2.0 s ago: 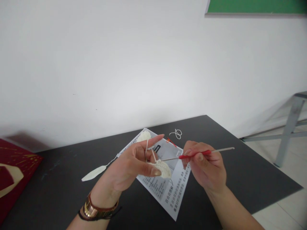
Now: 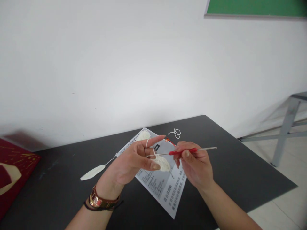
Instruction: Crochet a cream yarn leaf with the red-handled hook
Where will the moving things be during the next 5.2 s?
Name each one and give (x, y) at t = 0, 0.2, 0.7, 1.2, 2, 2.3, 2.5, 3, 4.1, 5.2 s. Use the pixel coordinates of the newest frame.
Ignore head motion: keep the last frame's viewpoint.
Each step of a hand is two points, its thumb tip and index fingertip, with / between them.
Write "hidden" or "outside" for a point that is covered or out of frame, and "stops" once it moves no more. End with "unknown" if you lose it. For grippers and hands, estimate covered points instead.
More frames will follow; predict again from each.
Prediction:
red-handled crochet hook: (185, 151) (189, 151) (193, 156) (177, 150) (163, 143) (157, 135) (159, 137) (158, 140) (144, 141) (123, 134)
cream crochet leaf with wire: hidden (158, 166) (158, 181) (162, 172) (157, 153) (152, 144) (153, 146) (151, 148) (146, 142) (123, 127)
right hand: (184, 151)/(179, 151) (189, 150)/(185, 151) (196, 155)/(190, 157) (179, 142)/(176, 147) (164, 139)/(158, 141) (155, 132)/(153, 135) (155, 136)/(155, 137) (156, 137)/(154, 137) (146, 149)/(145, 147) (158, 152)/(149, 149)

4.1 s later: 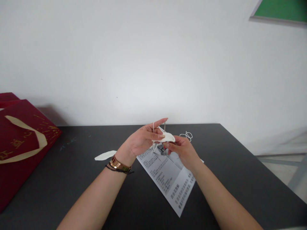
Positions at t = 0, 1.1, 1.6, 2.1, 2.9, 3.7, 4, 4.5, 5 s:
red-handled crochet hook: (165, 135) (147, 125) (152, 129) (156, 132) hidden (178, 142) (183, 141) (182, 144) (184, 141)
cream crochet leaf with wire: (166, 137) (148, 118) (155, 122) (159, 127) (180, 148) (185, 153) (182, 151) (178, 153) (175, 150)
cream yarn ball: (157, 134) (157, 134) (154, 135) (169, 133) stops
left hand: (164, 137)/(168, 120) (144, 120)/(145, 99) (152, 124)/(150, 104) (157, 127)/(154, 107) (176, 145)/(169, 110) (183, 151)/(174, 112) (182, 148)/(170, 112) (180, 151)/(171, 116) (172, 149)/(168, 119)
right hand: (164, 144)/(162, 142) (169, 150)/(160, 146) (164, 145)/(156, 138) (166, 152)/(162, 147) (191, 130)/(180, 136) (185, 137)/(179, 131) (192, 137)/(188, 122) (190, 141)/(187, 142) (183, 135)/(175, 141)

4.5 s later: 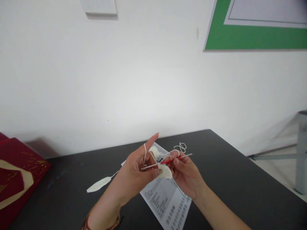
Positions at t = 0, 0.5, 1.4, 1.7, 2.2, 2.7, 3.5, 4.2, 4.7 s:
red-handled crochet hook: (167, 161) (172, 156) (179, 154) (183, 158) (182, 158) (179, 155) (195, 162) (200, 165) (200, 183)
cream crochet leaf with wire: (164, 171) (163, 168) (166, 165) (163, 163) (164, 161) (168, 171) (175, 198) (174, 199) (167, 173)
left hand: (164, 169)/(155, 134) (160, 167)/(155, 137) (162, 165)/(155, 135) (161, 162)/(151, 134) (165, 160)/(150, 135) (170, 173)/(160, 142) (172, 198)/(174, 160) (171, 198)/(175, 160) (167, 171)/(161, 147)
right hand: (174, 157)/(172, 158) (169, 151)/(164, 157) (177, 151)/(174, 152) (178, 157)/(176, 156) (178, 160)/(175, 156) (181, 153)/(177, 155) (195, 158)/(193, 166) (200, 163)/(196, 169) (188, 186)/(183, 183)

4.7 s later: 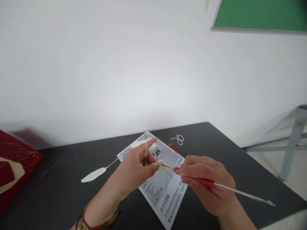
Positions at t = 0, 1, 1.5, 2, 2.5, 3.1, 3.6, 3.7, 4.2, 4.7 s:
red-handled crochet hook: (197, 179) (173, 170) (196, 175) (196, 155) (183, 150) (180, 151) (171, 169) (178, 167) (192, 160) (197, 160)
cream crochet leaf with wire: (162, 166) (158, 151) (158, 159) (163, 169) (164, 156) (163, 158) (161, 154) (161, 156) (160, 172) (158, 184)
left hand: (162, 164)/(156, 140) (157, 151)/(140, 126) (157, 158)/(158, 147) (160, 169)/(163, 150) (163, 157)/(161, 135) (163, 155)/(155, 131) (162, 152)/(156, 134) (161, 156)/(159, 136) (161, 169)/(161, 140) (159, 179)/(168, 151)
right hand: (184, 181)/(178, 178) (173, 180)/(165, 172) (184, 175)/(178, 169) (194, 151)/(188, 156) (181, 147)/(176, 149) (179, 146)/(174, 147) (172, 175)/(164, 167) (174, 171)/(167, 166) (191, 162)/(185, 159) (197, 160)/(190, 160)

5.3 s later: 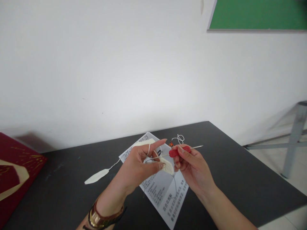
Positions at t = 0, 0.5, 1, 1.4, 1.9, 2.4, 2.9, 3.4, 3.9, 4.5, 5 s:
red-handled crochet hook: (180, 151) (181, 151) (182, 150) (184, 150) (187, 150) (189, 150) (189, 150) (190, 151) (190, 152) (184, 151) (179, 154)
cream crochet leaf with wire: (165, 165) (165, 169) (164, 171) (164, 172) (164, 170) (163, 169) (163, 170) (162, 170) (161, 169) (162, 157) (163, 165)
left hand: (166, 165)/(167, 142) (167, 168)/(166, 143) (164, 167)/(167, 154) (164, 166)/(166, 144) (160, 161)/(165, 140) (160, 160)/(164, 139) (160, 160)/(164, 139) (159, 159)/(164, 140) (159, 158)/(164, 141) (162, 157)/(161, 134) (164, 162)/(163, 157)
right hand: (179, 147)/(174, 149) (180, 145)/(176, 149) (181, 145)/(179, 148) (183, 146)/(181, 148) (185, 145)/(183, 148) (188, 146)/(184, 148) (188, 146)/(184, 149) (189, 147)/(185, 150) (188, 148)/(184, 149) (182, 147)/(178, 149) (178, 151)/(174, 152)

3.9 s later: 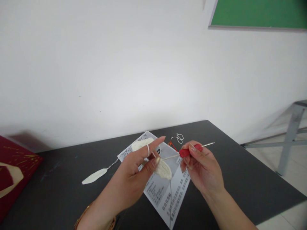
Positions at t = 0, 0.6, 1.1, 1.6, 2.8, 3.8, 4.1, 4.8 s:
red-handled crochet hook: (191, 150) (184, 150) (180, 153) (176, 171) (192, 154) (182, 153) (185, 167) (184, 154)
cream crochet leaf with wire: (162, 169) (162, 156) (163, 164) (162, 155) (159, 182) (164, 164) (165, 164) (170, 175)
left hand: (159, 157)/(164, 139) (162, 156)/(161, 132) (164, 161)/(163, 156) (168, 155)/(158, 133) (161, 178)/(164, 144) (167, 165)/(159, 134) (168, 162)/(153, 133) (174, 174)/(164, 142)
right hand: (189, 146)/(185, 148) (183, 145)/(179, 148) (178, 149)/(174, 150) (173, 170)/(168, 166) (192, 151)/(189, 154) (179, 151)/(174, 152) (177, 167)/(172, 160) (185, 148)/(182, 154)

